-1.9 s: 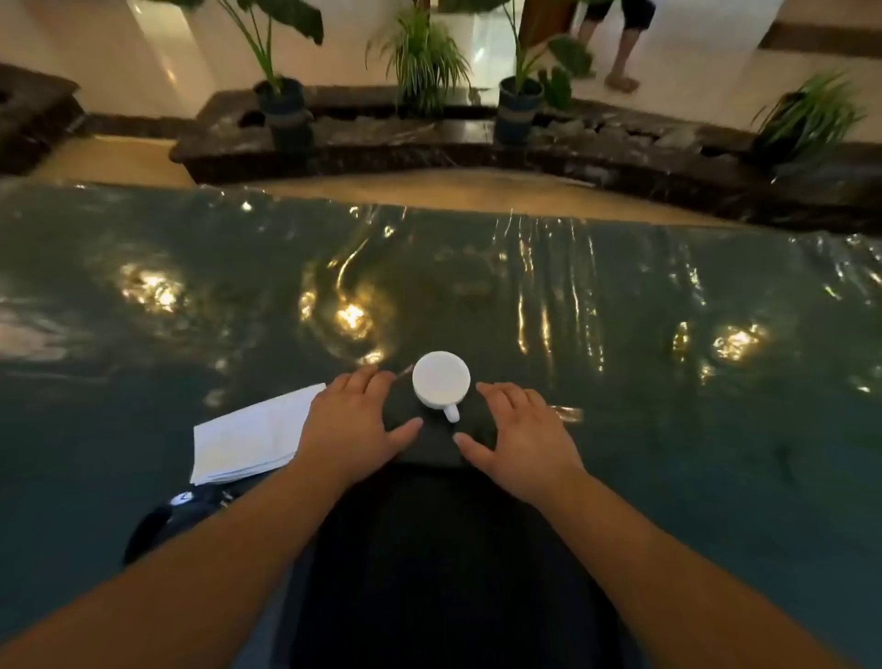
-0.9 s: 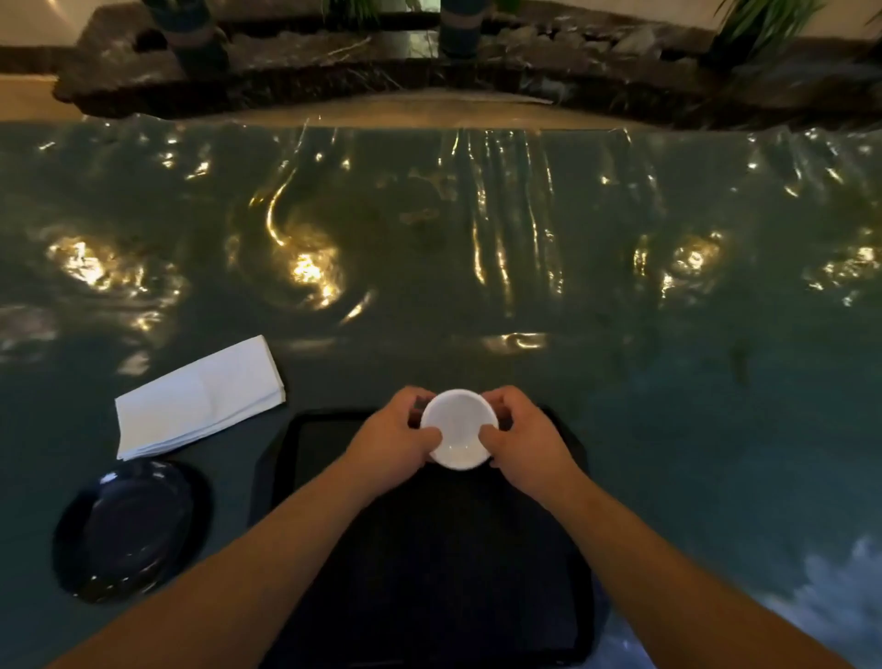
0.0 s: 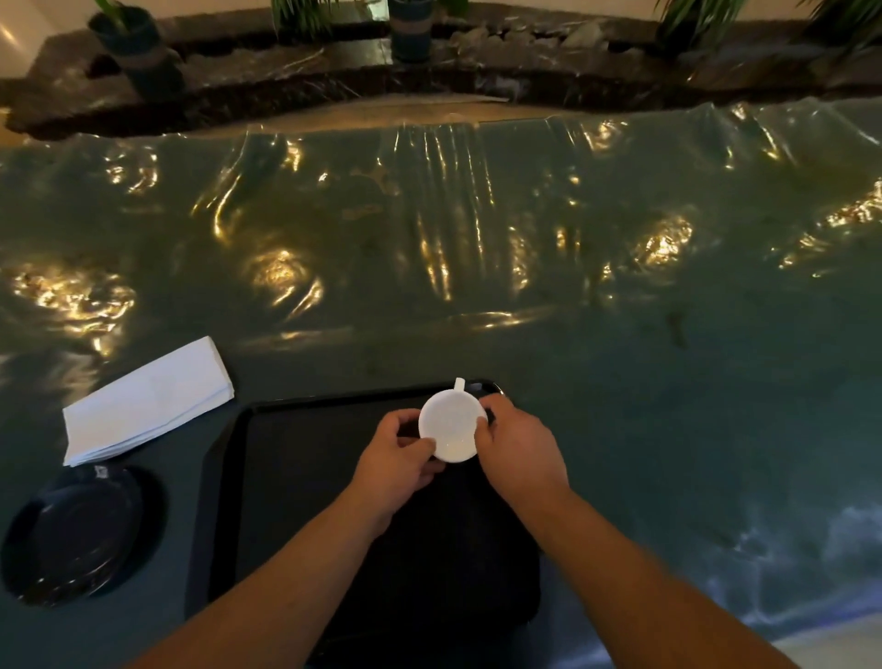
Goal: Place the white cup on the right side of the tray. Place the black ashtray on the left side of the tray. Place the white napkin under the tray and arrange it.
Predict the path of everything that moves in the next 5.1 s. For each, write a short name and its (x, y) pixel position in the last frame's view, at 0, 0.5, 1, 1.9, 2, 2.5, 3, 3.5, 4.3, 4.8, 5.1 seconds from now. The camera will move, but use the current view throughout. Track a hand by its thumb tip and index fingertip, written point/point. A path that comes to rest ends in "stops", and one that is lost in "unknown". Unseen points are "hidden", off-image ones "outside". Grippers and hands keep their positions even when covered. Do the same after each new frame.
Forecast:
white cup: (452, 425) (475, 418) stops
black ashtray: (74, 534) (74, 534) (74, 534) (62, 533) (63, 522) (272, 473) (304, 480) (288, 460) stops
folded white napkin: (147, 400) (147, 400) (147, 400) (147, 400) (147, 400) (147, 400) (147, 400) (147, 400) (154, 402) (157, 390) (202, 394)
left hand: (433, 441)/(423, 416) (439, 410)/(421, 402) (146, 412)/(115, 376) (47, 503)/(38, 504) (39, 496)/(35, 494) (236, 447)/(225, 449) (293, 528)/(289, 469) (293, 531)/(297, 474) (121, 402)/(101, 373) (100, 397)/(101, 398) (144, 392)/(143, 391)
right hand: (485, 414)/(480, 408) (495, 390)/(502, 375) (224, 386)/(240, 348) (88, 490)/(117, 470) (94, 487)/(115, 466) (323, 450)/(318, 447) (352, 477)/(357, 439) (328, 458)/(325, 423) (196, 399)/(203, 354) (188, 405)/(164, 347) (259, 390)/(264, 393)

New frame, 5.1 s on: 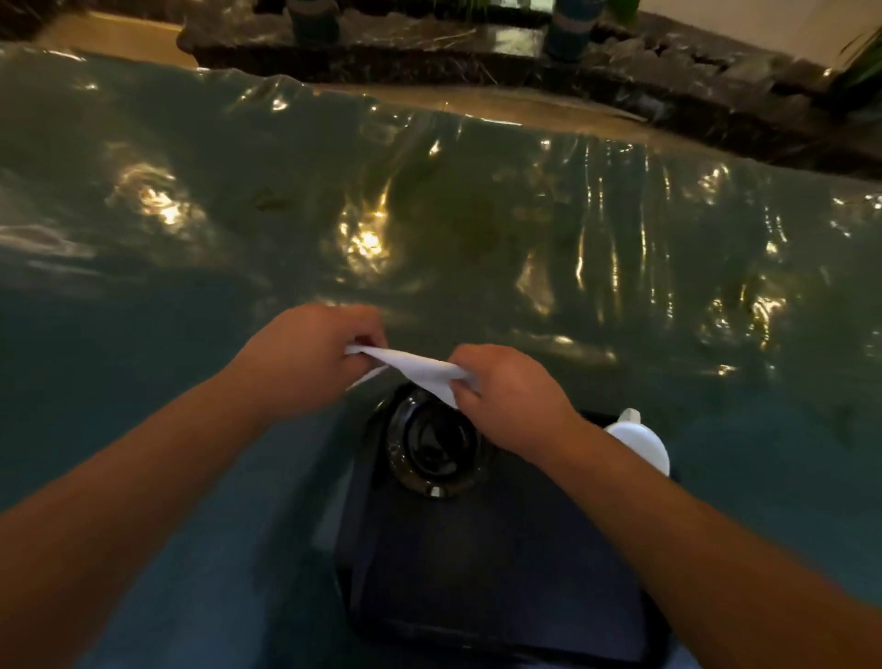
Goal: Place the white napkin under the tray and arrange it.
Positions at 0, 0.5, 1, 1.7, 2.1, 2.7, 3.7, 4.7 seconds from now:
black ashtray: (440, 441) (440, 441) (440, 441) (440, 441) (440, 441) (442, 440) (484, 445) (519, 450)
folded white napkin: (413, 371) (500, 549) (493, 554) (500, 580) (493, 587) stops
left hand: (373, 357)/(378, 357) (454, 504)/(445, 505) (475, 588)/(482, 551) (472, 620)/(477, 586) (456, 552)/(442, 503) (440, 477)/(399, 408) (475, 478)/(437, 414) (612, 421)/(611, 378)
right hand: (462, 380)/(469, 386) (574, 529)/(573, 511) (549, 588)/(527, 546) (558, 636)/(537, 592) (529, 597)/(523, 541) (456, 496)/(471, 439) (495, 504)/(508, 447) (655, 470)/(676, 455)

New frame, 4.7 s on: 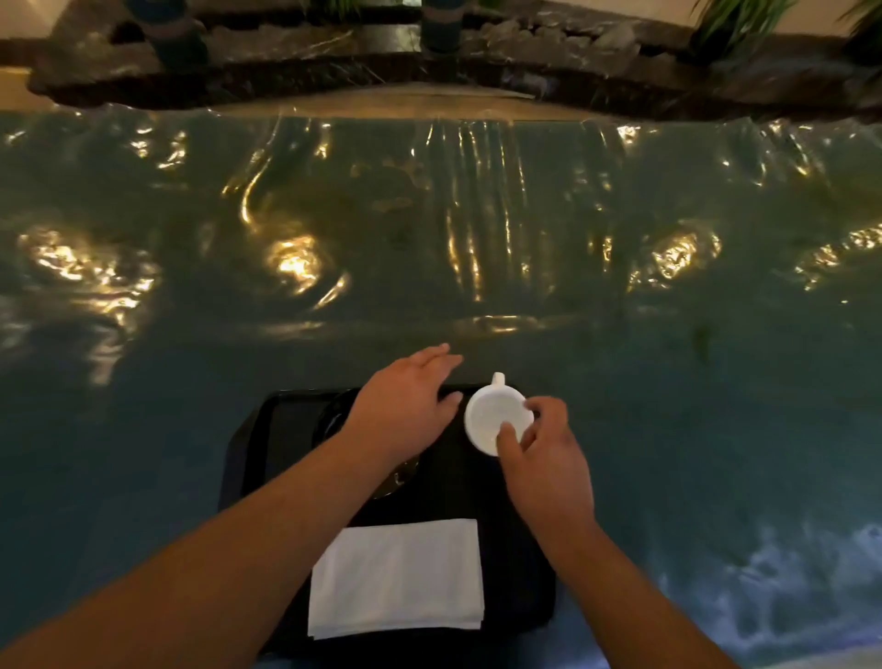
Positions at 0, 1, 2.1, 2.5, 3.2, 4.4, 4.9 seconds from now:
white cup: (499, 419) (505, 415) (502, 406) (498, 405) (497, 404) (448, 406) (448, 409)
left hand: (460, 390)/(459, 349) (502, 388)/(481, 360) (478, 392)/(477, 384) (479, 402)/(471, 399) (481, 402)/(465, 398) (429, 406)/(415, 402) (378, 553)/(372, 529)
right hand: (508, 428)/(526, 409) (535, 421)/(550, 415) (488, 435)/(535, 367) (492, 435)/(511, 375) (483, 435)/(509, 361) (435, 440)/(459, 362) (439, 549)/(434, 503)

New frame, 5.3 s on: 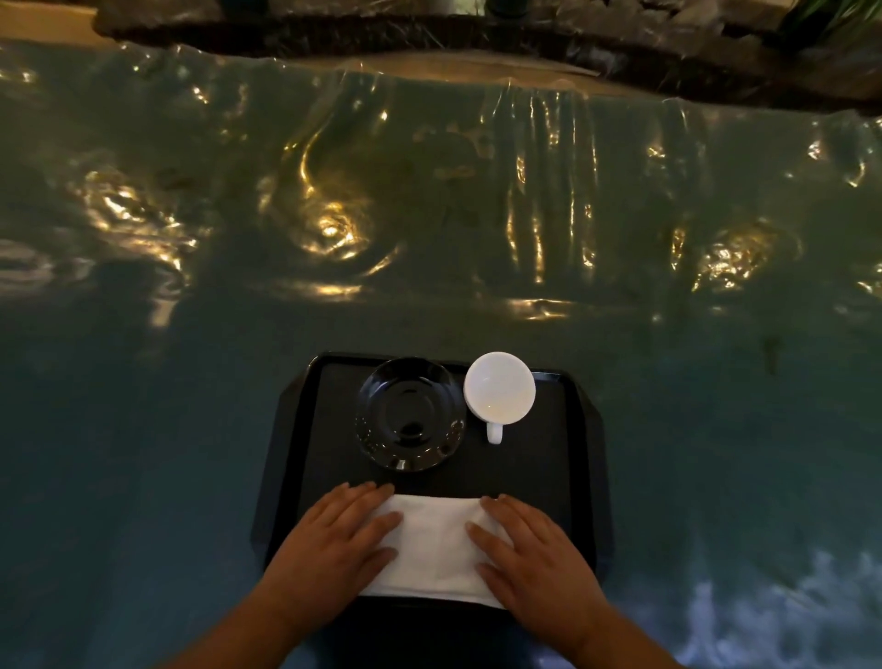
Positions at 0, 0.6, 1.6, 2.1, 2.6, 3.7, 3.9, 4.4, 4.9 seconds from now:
folded white napkin: (434, 548) (426, 506) (427, 493) stops
left hand: (390, 555)/(396, 519) (382, 502)/(379, 472) (409, 464)/(374, 396) (404, 461)/(371, 397) (476, 427)/(473, 374) (397, 475)/(372, 431) (397, 520)/(382, 478) (398, 475)/(359, 410) (408, 466)/(357, 370)
right hand: (480, 567)/(475, 529) (476, 522)/(468, 482) (418, 482)/(417, 446) (408, 472)/(401, 430) (464, 406)/(494, 344) (457, 522)/(453, 475) (454, 525)/(451, 477) (483, 433)/(517, 386) (469, 405)/(507, 341)

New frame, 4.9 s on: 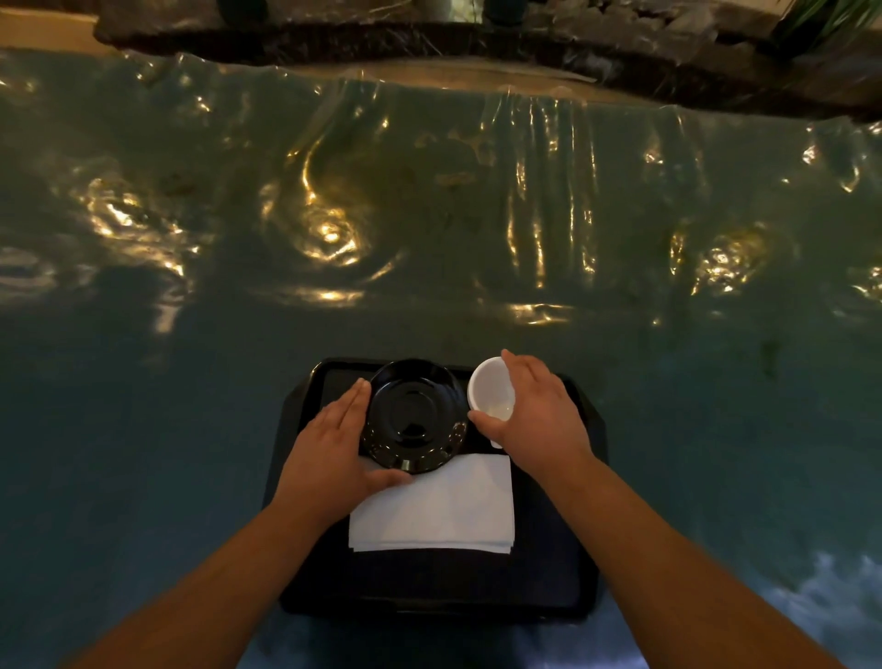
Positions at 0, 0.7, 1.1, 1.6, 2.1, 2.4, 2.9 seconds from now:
left hand: (412, 471)/(362, 376) (404, 469)/(367, 369) (384, 537)/(380, 497) (373, 513)/(375, 475) (376, 513)/(367, 474) (382, 512)/(362, 475) (400, 475)/(350, 413)
right hand: (472, 410)/(510, 346) (477, 408)/(511, 343) (475, 532)/(466, 482) (478, 535)/(473, 485) (473, 536)/(467, 487) (472, 521)/(476, 478) (475, 419)/(520, 356)

